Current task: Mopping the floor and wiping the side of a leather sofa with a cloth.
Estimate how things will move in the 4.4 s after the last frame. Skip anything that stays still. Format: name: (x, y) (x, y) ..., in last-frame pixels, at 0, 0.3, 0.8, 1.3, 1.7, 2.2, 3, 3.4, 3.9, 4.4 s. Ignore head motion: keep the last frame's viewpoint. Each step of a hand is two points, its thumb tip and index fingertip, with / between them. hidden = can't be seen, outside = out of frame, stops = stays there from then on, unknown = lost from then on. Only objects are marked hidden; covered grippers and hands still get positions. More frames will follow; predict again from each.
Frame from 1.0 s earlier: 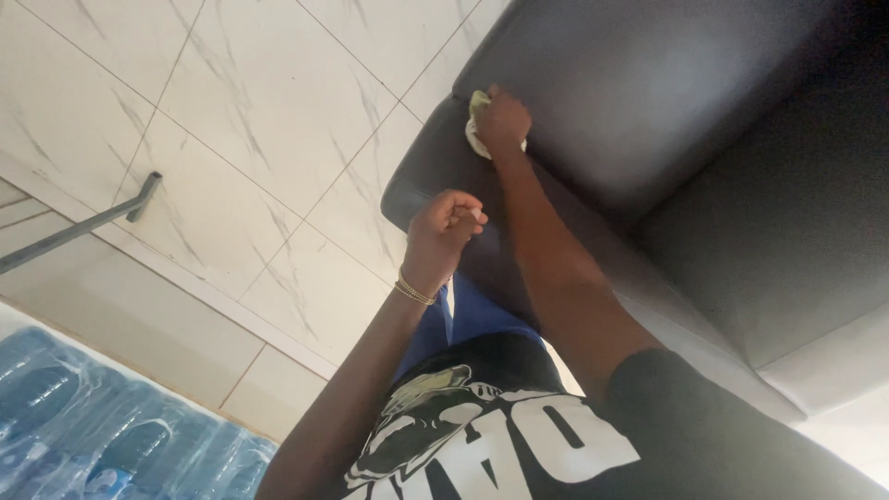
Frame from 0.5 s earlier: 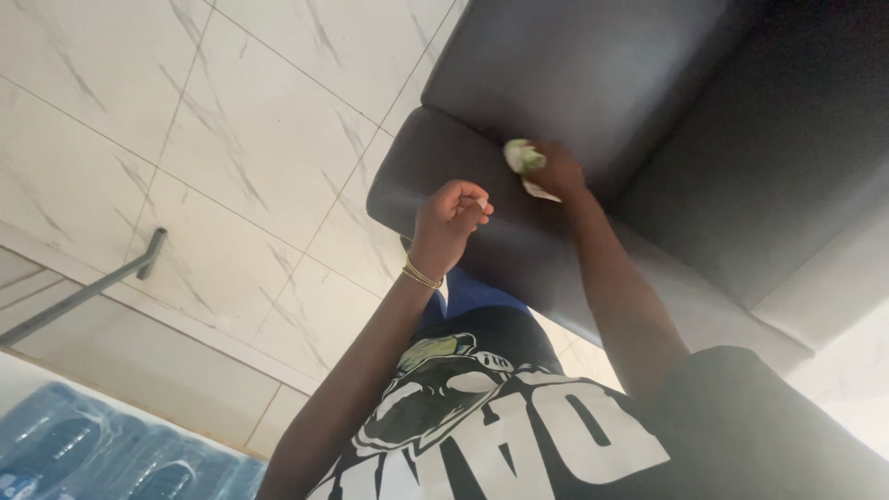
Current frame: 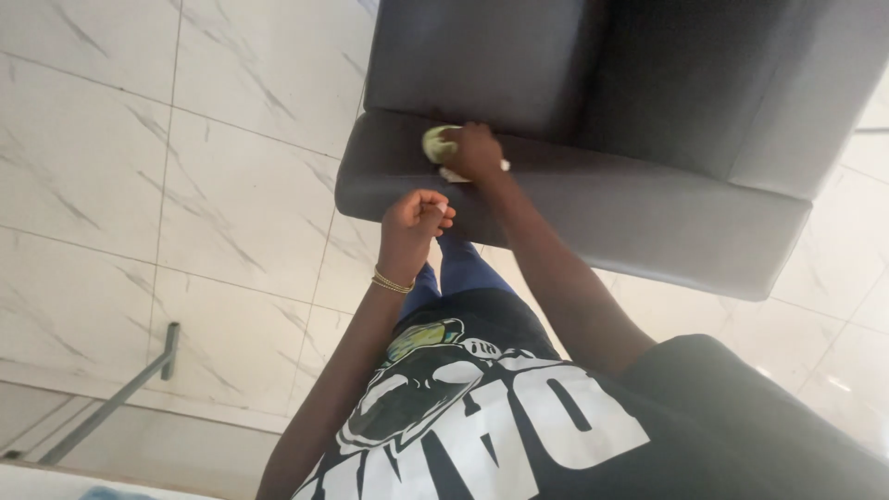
green and white cloth: (447, 149) (652, 165) (523, 237) (759, 268) (726, 235) (769, 292) (859, 283) (867, 297) (835, 266) (858, 287)
left hand: (441, 205)/(446, 204) (455, 254)/(459, 250) (518, 306)/(521, 302) (615, 325)/(614, 322) (679, 343)/(677, 340) (730, 312)/(727, 312) (859, 321)/(847, 315) outside/(880, 303) (857, 291)/(847, 286) (882, 294)/(874, 291)
right hand: (447, 160)/(443, 136) (634, 163)/(656, 139) (502, 243)/(504, 224) (721, 256)/(755, 244) (700, 233)/(706, 210) (722, 296)/(753, 276) (815, 295)/(844, 266) (833, 288)/(860, 268) (785, 277)/(825, 239) (861, 305)/outside

